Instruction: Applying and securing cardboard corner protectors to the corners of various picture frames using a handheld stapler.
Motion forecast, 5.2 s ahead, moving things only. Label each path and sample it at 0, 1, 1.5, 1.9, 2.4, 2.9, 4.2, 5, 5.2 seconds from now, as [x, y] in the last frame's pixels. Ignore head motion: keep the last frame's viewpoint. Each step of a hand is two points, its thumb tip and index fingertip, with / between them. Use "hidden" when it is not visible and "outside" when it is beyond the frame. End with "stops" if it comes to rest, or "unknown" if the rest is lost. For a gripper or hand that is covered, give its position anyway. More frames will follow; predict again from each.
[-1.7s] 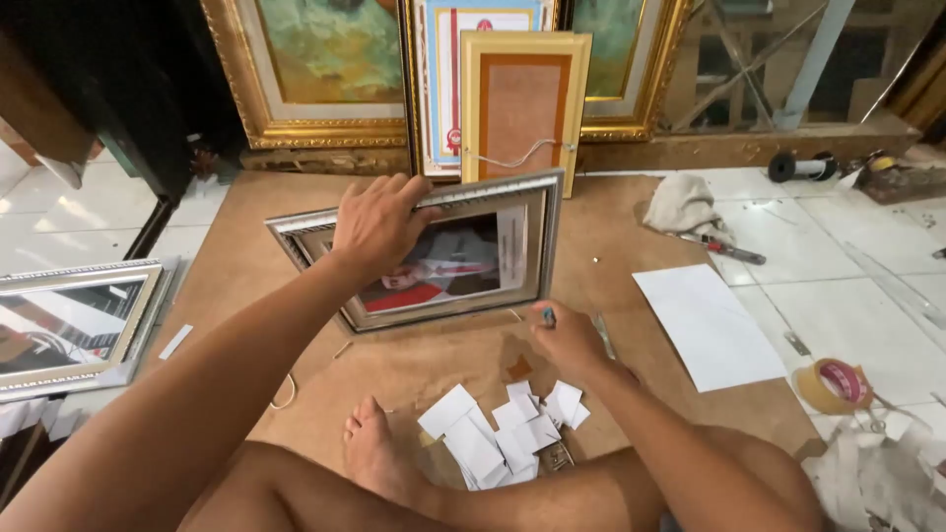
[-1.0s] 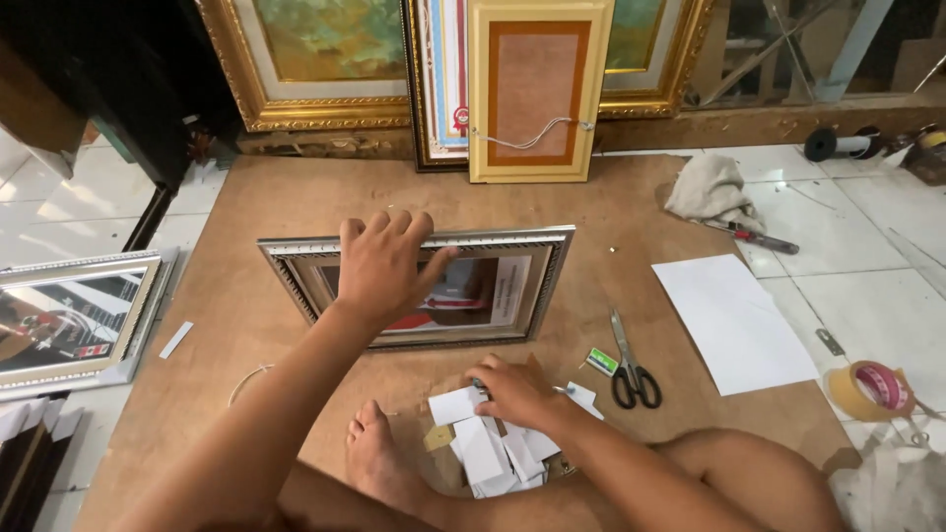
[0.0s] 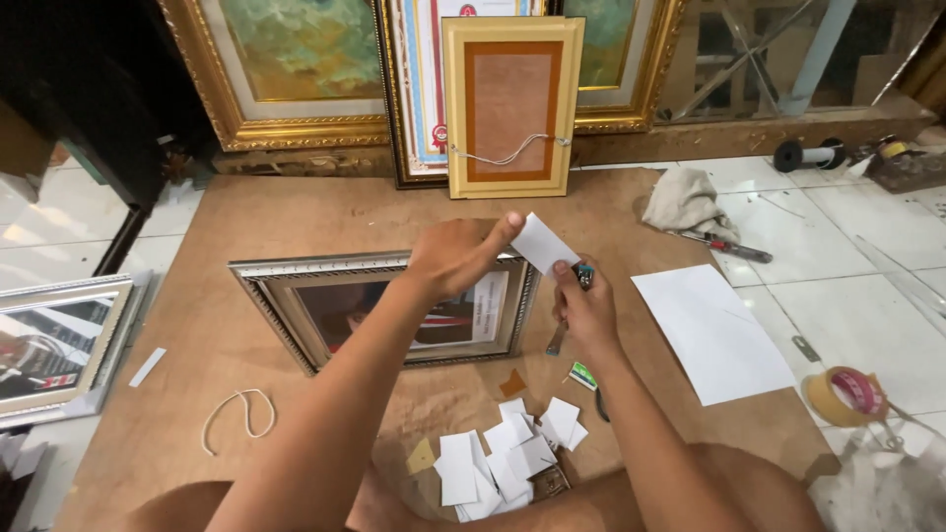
silver framed portrait: [399, 310] [403, 302] [401, 308] [395, 321] [368, 382] [380, 398] [374, 394] stops
blue-tipped metal stapler: [573, 293] [548, 293] [568, 281] [585, 295] [592, 352] [559, 394] [550, 403] [539, 403] [539, 401]
white cardboard corner piece: [544, 245] [533, 241] [531, 246] [537, 265] [539, 375] [537, 439] [531, 434] stops
left hand: [517, 211]/[501, 250] [537, 264]/[505, 246] [535, 270]/[515, 241] [536, 284]/[527, 262] [528, 395]/[529, 361] [512, 438]/[520, 419] [511, 428]/[514, 409] [511, 424]/[516, 401] [512, 419]/[518, 401]
right hand: [561, 264]/[562, 270] [531, 269]/[555, 240] [534, 269]/[559, 241] [556, 296]/[567, 272] [582, 351]/[591, 366] [551, 437]/[541, 373] [548, 432]/[529, 384] [544, 427]/[520, 385] [542, 420]/[523, 384]

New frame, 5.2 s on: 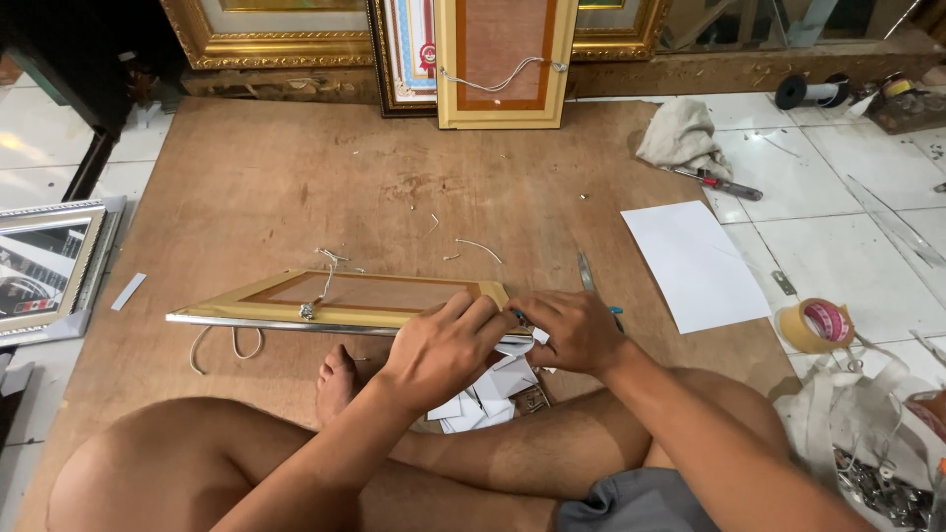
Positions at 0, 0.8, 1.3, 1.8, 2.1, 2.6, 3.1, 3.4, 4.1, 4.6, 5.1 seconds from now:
silver framed portrait: [359, 301] [355, 257] [395, 213] [404, 210] [399, 209] [401, 199] [374, 223] [358, 258] [365, 269] [363, 267] [358, 264]
blue-tipped metal stapler: [525, 318] [574, 267] [561, 195] [558, 183] [556, 187] [559, 170] [564, 226] [562, 247] [508, 292] [503, 297] [524, 273]
white cardboard corner piece: [514, 343] [514, 264] [524, 187] [527, 176] [526, 177] [530, 168] [520, 224] [510, 290] [509, 309] [509, 309] [503, 299]
left hand: [498, 331]/[504, 314] [500, 266]/[489, 260] [518, 180]/[515, 180] [523, 170]/[520, 167] [502, 169]/[519, 170] [526, 150]/[507, 152] [496, 223]/[494, 215] [496, 289]/[476, 288] [489, 306]/[479, 297] [490, 306]/[480, 297] [489, 300]/[473, 291]
right hand: [527, 335]/[510, 302] [536, 284]/[541, 251] [530, 203]/[533, 171] [524, 187]/[531, 158] [520, 186]/[530, 164] [516, 172]/[524, 167] [539, 219]/[538, 192] [561, 234]/[544, 257] [504, 324]/[486, 281] [503, 319]/[491, 292] [519, 294]/[508, 268]

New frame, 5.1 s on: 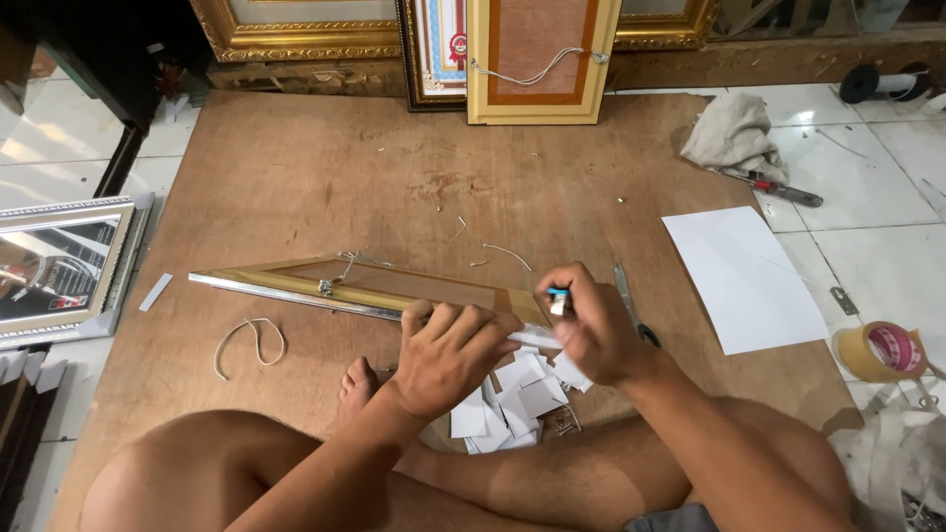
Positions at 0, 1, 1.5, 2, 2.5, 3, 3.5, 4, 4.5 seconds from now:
silver framed portrait: [381, 294] [380, 289] [380, 288] [387, 273] [400, 264] [454, 251] [430, 210] [417, 240] [417, 241]
blue-tipped metal stapler: [560, 303] [528, 317] [564, 312] [582, 300] [590, 282] [631, 278] [574, 346] [531, 325] [487, 357]
white cardboard corner piece: [538, 337] [538, 330] [543, 323] [547, 301] [556, 277] [613, 260] [543, 282] hidden hidden
white cardboard corner piece: [469, 415] [469, 415] [469, 415] [469, 415] [469, 415] [469, 415] [469, 415] [469, 415] [480, 389]
left hand: [522, 339]/[505, 325] [521, 328]/[519, 292] [522, 324]/[518, 301] [520, 310]/[512, 283] [117, 257]/[146, 236] [254, 229]/[279, 196] [506, 141]/[418, 131] [525, 180]/[442, 172] [511, 168]/[442, 176]
right hand: [555, 328]/[542, 295] [527, 338]/[516, 314] [527, 349]/[526, 273] [533, 313]/[542, 292] [546, 288]/[551, 274] [610, 258]/[614, 252] [560, 267]/[540, 285] [514, 338]/[523, 334] [478, 396]/[476, 361]

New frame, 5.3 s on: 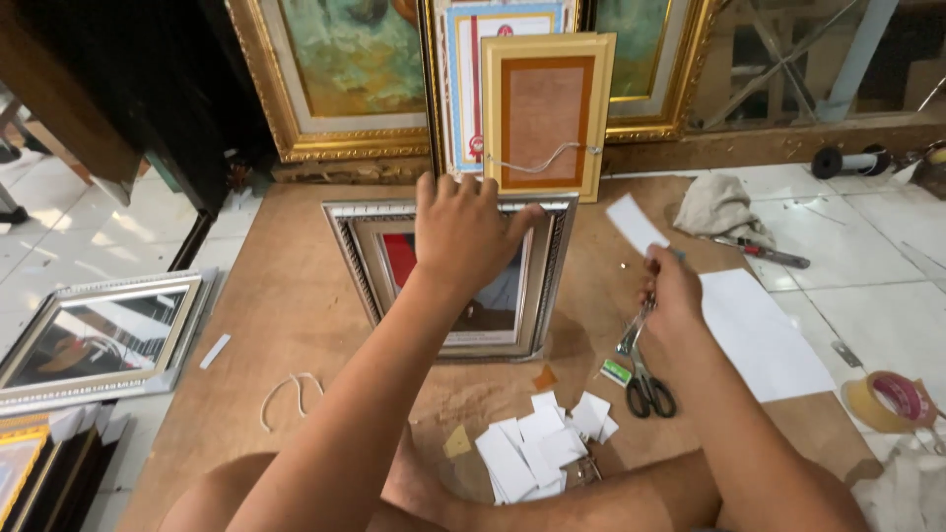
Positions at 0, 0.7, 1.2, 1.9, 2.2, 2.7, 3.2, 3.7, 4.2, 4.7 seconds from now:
silver framed portrait: [455, 281] [467, 255] [464, 253] [460, 255] [461, 257] [458, 261] [454, 282] [434, 375] [447, 402] [444, 401]
blue-tipped metal stapler: [647, 299] [603, 261] [611, 249] [572, 254] [601, 240] [603, 246] [636, 278] [617, 361] [589, 424] [580, 429]
white cardboard corner piece: hidden [552, 309] [548, 309] [547, 313] [549, 312] [542, 318] [543, 338] [543, 348] [544, 358] [542, 356]
white cardboard corner piece: [636, 225] [578, 193] [568, 201] [560, 181] [562, 185] [567, 193] [578, 218] [590, 388] [587, 478] [585, 475]
left hand: [538, 209]/[487, 197] [575, 208]/[558, 187] [554, 211]/[542, 192] [558, 203]/[539, 191] [559, 204]/[542, 194] [565, 198]/[555, 191] [571, 225]/[555, 229] [570, 399]/[567, 373] [563, 466]/[577, 428] [559, 464]/[576, 426]
right hand: [653, 247]/[655, 257] [584, 227]/[585, 241] [574, 227]/[596, 234] [551, 240]/[582, 195] [566, 225]/[583, 195] [569, 225]/[580, 218] [655, 223]/[635, 242] [614, 374]/[601, 337] [593, 461]/[572, 404] [593, 454]/[574, 409]

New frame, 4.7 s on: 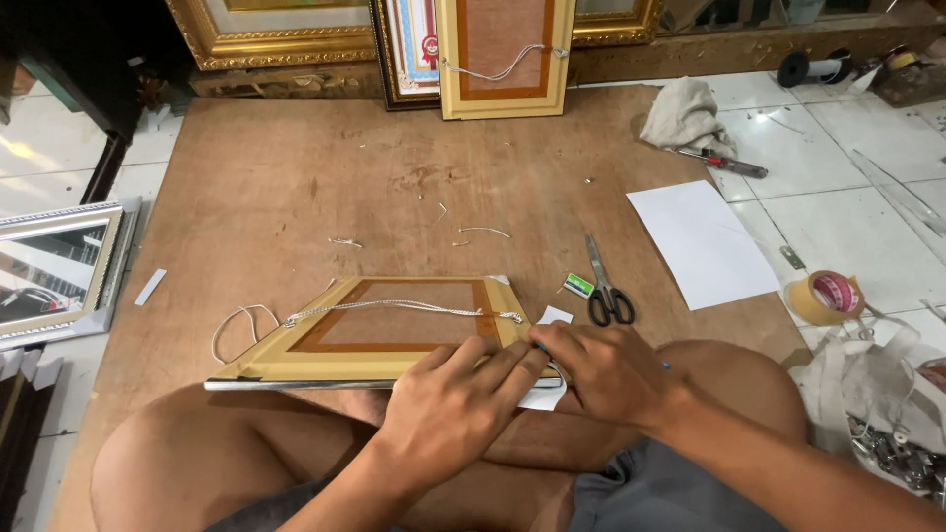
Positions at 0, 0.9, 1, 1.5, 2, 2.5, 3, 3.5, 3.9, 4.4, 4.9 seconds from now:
silver framed portrait: [396, 331] [416, 195] [431, 177] [453, 208] stops
blue-tipped metal stapler: [540, 349] [529, 232] [542, 214] [544, 230] [532, 224] [475, 236] [474, 225] [473, 235] [471, 240] [481, 236] [596, 222]
white cardboard corner piece: [500, 279] [494, 280] [503, 286] [522, 290] [520, 277] stops
white cardboard corner piece: [542, 393] outside [252, 6] [362, 172] [435, 205] [448, 212] [467, 221] stops
left hand: [518, 384]/[534, 346] [425, 18]/[454, 13] [255, 51]/[266, 36] [360, 200]/[384, 196] [450, 231]/[429, 248] [492, 253]/[471, 253] [483, 238]/[477, 220] [479, 234]/[482, 213] [470, 249]/[471, 226] [488, 247]/[487, 229] [603, 232]/[601, 224]
right hand: [552, 371]/[533, 330] [494, 228]/[505, 223] [519, 203]/[524, 205] [523, 208]/[538, 200] [519, 189]/[520, 196] [491, 224]/[483, 214] [517, 212]/[516, 199] [505, 219]/[507, 213] [485, 243]/[489, 237] [508, 237]/[503, 221] [706, 255]/[700, 247]

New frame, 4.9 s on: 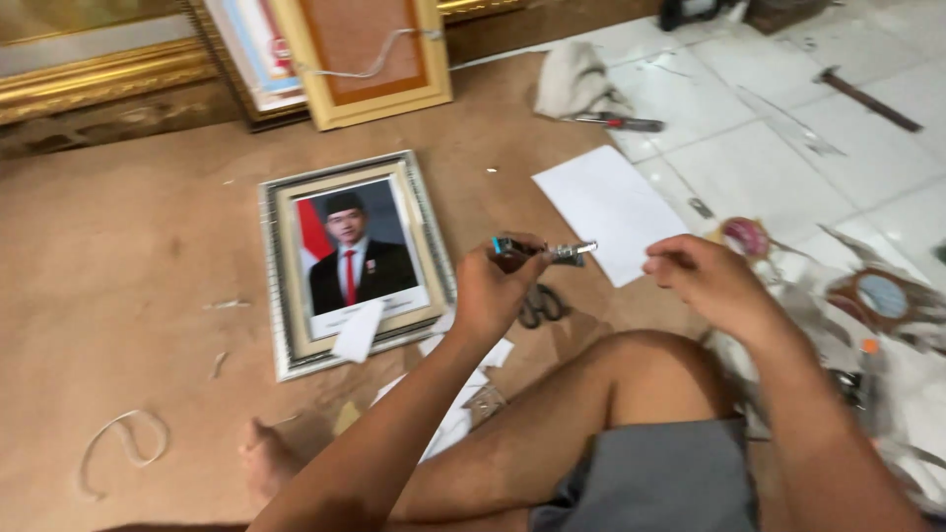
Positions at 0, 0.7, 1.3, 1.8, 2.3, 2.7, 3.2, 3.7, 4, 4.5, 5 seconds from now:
blue-tipped metal stapler: [535, 251] [354, 278] [373, 264] [374, 252] [367, 257] [362, 256] [367, 251] [369, 252] [360, 248] [353, 244] [401, 252]
small green staple box: hidden [518, 280] [423, 270] [423, 266] [414, 267] [413, 263] [422, 261] [422, 251] [420, 250] [412, 246] [426, 270]
left hand: [545, 262]/[541, 252] [372, 278]/[374, 277] [413, 259]/[392, 262] [400, 239]/[396, 259] [391, 244]/[394, 263] [387, 242]/[388, 261] [393, 239]/[396, 256] [404, 248]/[394, 258] [403, 250]/[387, 252] [403, 257]/[381, 238] [431, 279]/[416, 251]
right hand: [658, 271]/[651, 259] [524, 294]/[533, 281] [421, 278]/[416, 265] [432, 261]/[431, 265] [419, 281]/[424, 255] [420, 277]/[425, 252] [428, 275]/[441, 254] [434, 250]/[439, 225] [430, 247]/[425, 238] [429, 247]/[422, 241] [438, 249]/[440, 246]

